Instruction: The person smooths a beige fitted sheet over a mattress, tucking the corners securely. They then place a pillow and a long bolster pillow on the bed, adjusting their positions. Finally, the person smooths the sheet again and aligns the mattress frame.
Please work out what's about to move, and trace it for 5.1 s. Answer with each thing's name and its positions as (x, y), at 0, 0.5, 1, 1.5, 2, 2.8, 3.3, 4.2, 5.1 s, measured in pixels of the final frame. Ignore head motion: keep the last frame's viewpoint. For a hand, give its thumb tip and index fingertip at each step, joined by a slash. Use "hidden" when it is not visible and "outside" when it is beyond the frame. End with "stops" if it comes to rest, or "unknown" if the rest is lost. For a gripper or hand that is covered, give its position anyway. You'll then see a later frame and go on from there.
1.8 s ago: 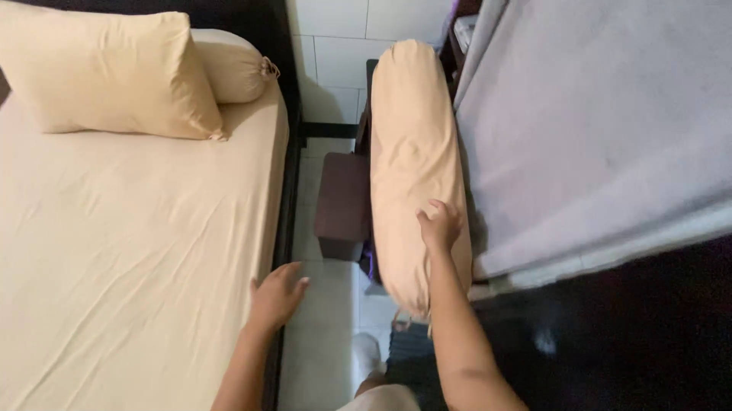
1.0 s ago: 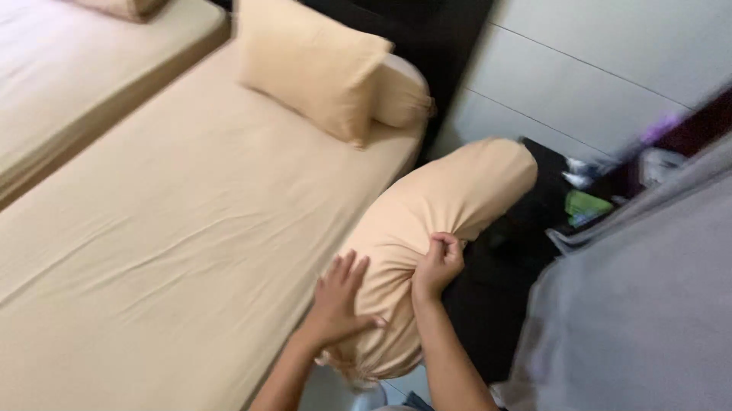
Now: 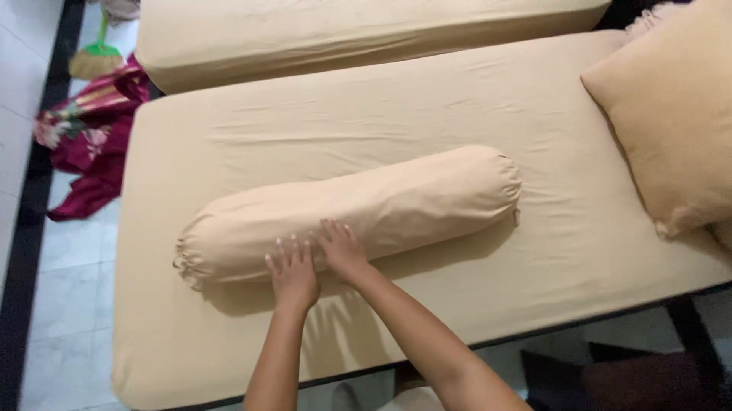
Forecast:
long beige bolster pillow: (349, 217) (331, 219) (327, 230) (33, 303) outside outside outside outside outside
left hand: (309, 282)/(306, 249) (324, 260)/(302, 222) (300, 268)/(285, 235) (65, 353)/outside outside outside outside outside outside
right hand: (325, 254)/(316, 241) (378, 205)/(394, 186) (337, 221)/(336, 217) (71, 247)/(89, 249) outside outside outside outside outside

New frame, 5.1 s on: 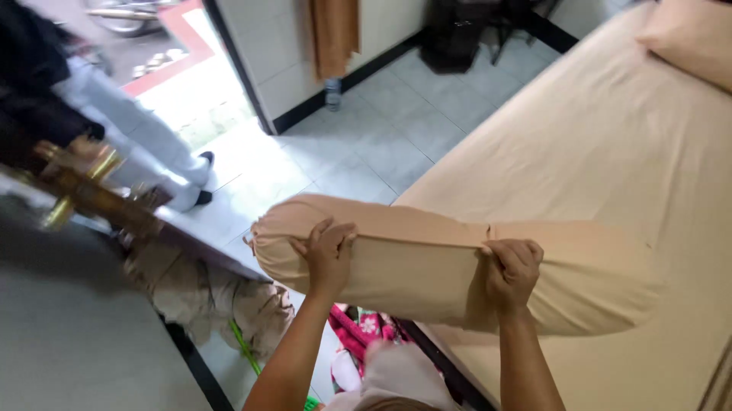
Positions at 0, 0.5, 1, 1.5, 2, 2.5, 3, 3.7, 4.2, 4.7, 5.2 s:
long beige bolster pillow: (452, 268) (356, 160) (372, 70) (400, 46) (529, 37) (581, 70) (573, 110) stops
beige rectangular pillow: (693, 39) (693, 39) (693, 39) (693, 39) (693, 39) (693, 39) (693, 39) (639, 53) (659, 47) (656, 62) (664, 37)
left hand: (354, 236)/(355, 238) (313, 137)/(307, 144) (335, 73)/(336, 75) (385, 39)/(384, 45) (484, 33)/(485, 39) (507, 0)/(507, 7) (543, 10)/(541, 20) (595, 60)/(589, 69) (649, 49)/(643, 53) (620, 71)/(625, 74) (636, 58)/(641, 62)
right hand: (479, 247)/(482, 245) (409, 154)/(409, 157) (407, 87)/(409, 90) (441, 57)/(441, 61) (571, 42)/(570, 44) (535, 70)/(547, 81) (554, 91)/(557, 101) (594, 88)/(585, 109) (595, 92)/(586, 104) (583, 96)/(573, 110) (611, 72)/(611, 80)

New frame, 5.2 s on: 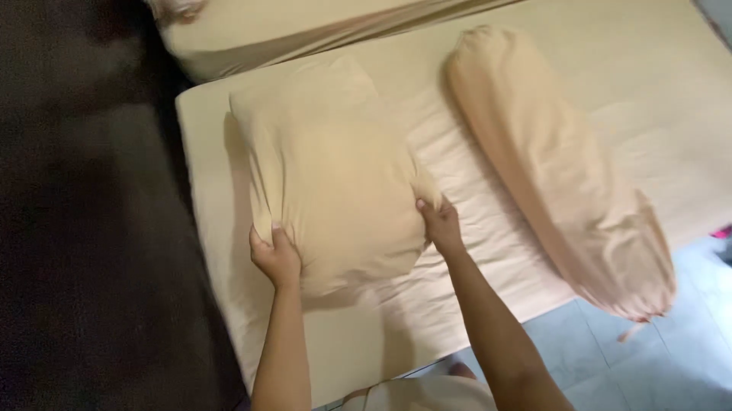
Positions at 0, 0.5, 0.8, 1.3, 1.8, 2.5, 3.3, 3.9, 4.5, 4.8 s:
long beige bolster pillow: (557, 174) (557, 174) (562, 170) (583, 177) (592, 125) (282, 204) (311, 221) (331, 218) stops
beige rectangular pillow: (329, 183) (405, 172) (440, 165) (440, 165) (440, 165) (440, 165) (440, 165) (467, 144) (498, 125) (463, 120)
left hand: (282, 228)/(264, 219) (420, 225)/(388, 205) (477, 212)/(447, 190) (537, 222)/(504, 202) (572, 233)/(497, 175) (321, 317)/(279, 294) (342, 322)/(315, 321) (382, 250)/(369, 253) (467, 190)/(447, 180) (444, 218)/(408, 211)
right hand: (418, 204)/(425, 192) (578, 204)/(581, 194) (578, 207)/(613, 184) (613, 173)/(611, 170) (632, 112)/(626, 102) (319, 293)/(320, 255) (395, 272)/(388, 266) (466, 193)/(462, 182) (503, 172)/(486, 176) (471, 187)/(460, 186)

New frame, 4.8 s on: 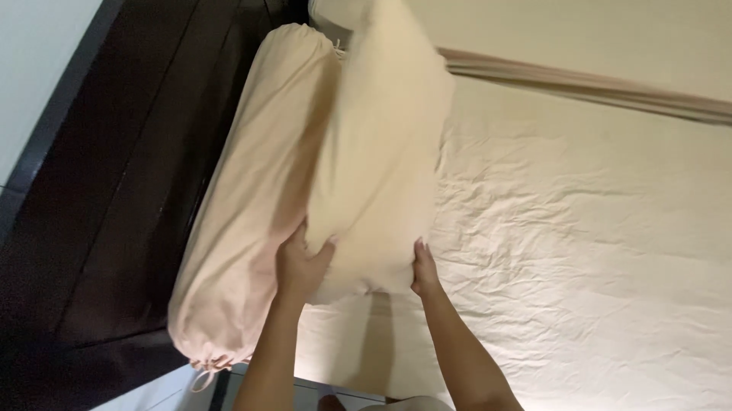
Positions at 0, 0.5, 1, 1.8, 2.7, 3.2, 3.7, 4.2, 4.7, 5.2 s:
beige rectangular pillow: (375, 160) (330, 177) (317, 194) (316, 202) (326, 202) (314, 197) (315, 195) (305, 204) (304, 196) (305, 205)
left hand: (334, 243)/(312, 224) (287, 260)/(253, 243) (271, 273)/(249, 262) (324, 272)/(325, 240) (228, 298)/(230, 300) (212, 295)/(202, 307) (256, 269)/(233, 242) (261, 279)/(240, 247) (220, 283)/(217, 288) (214, 278)/(206, 288)
right hand: (419, 242)/(415, 237) (382, 279)/(394, 273) (382, 294)/(381, 298) (354, 280)/(370, 261) (364, 317)/(364, 314) (366, 316)/(368, 311) (364, 292)/(385, 284) (359, 304)/(373, 297) (372, 306)/(373, 305) (367, 317)/(368, 319)

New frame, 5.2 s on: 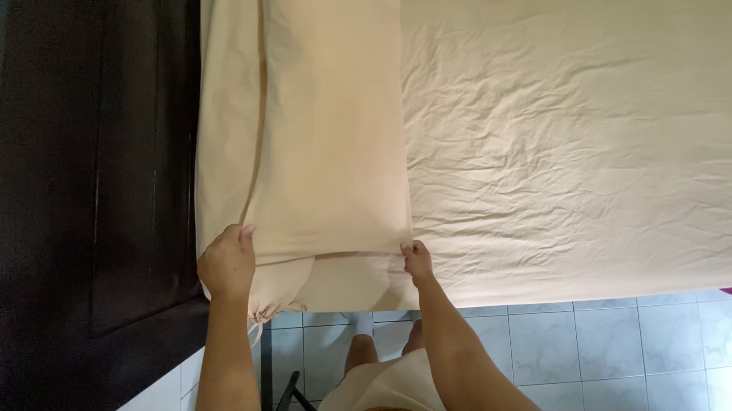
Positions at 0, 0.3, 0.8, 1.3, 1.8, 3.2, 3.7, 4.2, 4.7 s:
beige rectangular pillow: (333, 123) (334, 124) (343, 113) (364, 103) (351, 101) (334, 93) (336, 96) (320, 118) (320, 118)
left hand: (250, 226)/(244, 238) (251, 230)/(245, 239) (273, 234)/(254, 225) (334, 141)/(320, 123) (365, 70)/(362, 48) outside outside (388, 123)/(380, 100) (406, 228)/(387, 200)
right hand: (402, 242)/(403, 244) (403, 244)/(403, 247) (421, 227)/(428, 204) (407, 149)/(409, 136) (376, 73)/(375, 55) (401, 40)/(402, 54) (405, 95)/(413, 72) (441, 152)/(471, 137) (470, 202)/(493, 176)

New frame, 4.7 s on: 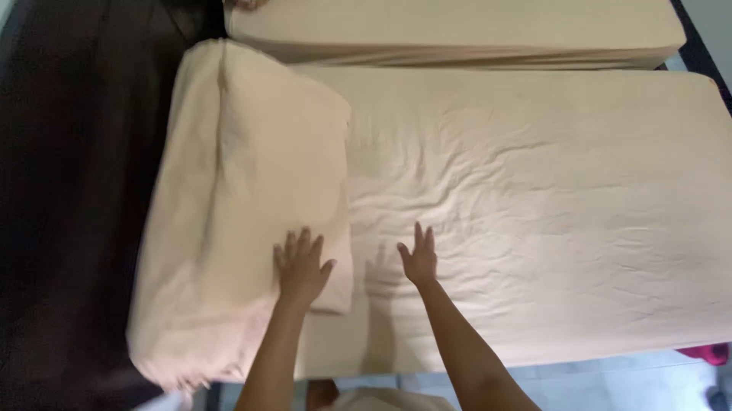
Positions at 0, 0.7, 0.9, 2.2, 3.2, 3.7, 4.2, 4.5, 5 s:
left hand: (332, 262)/(319, 240) (362, 343)/(343, 326) (366, 335)/(346, 318) (307, 296)/(269, 292) (198, 344)/(184, 326) (188, 335)/(185, 331) (190, 330)/(191, 324) (186, 335)/(183, 319) (197, 339)/(177, 323)
right hand: (399, 247)/(418, 225) (410, 319)/(401, 294) (391, 313)/(379, 288) (323, 280)/(306, 253) (205, 313)/(212, 311) (201, 326)/(206, 323) (208, 322)/(212, 317) (205, 331)/(196, 321) (206, 347)/(193, 325)

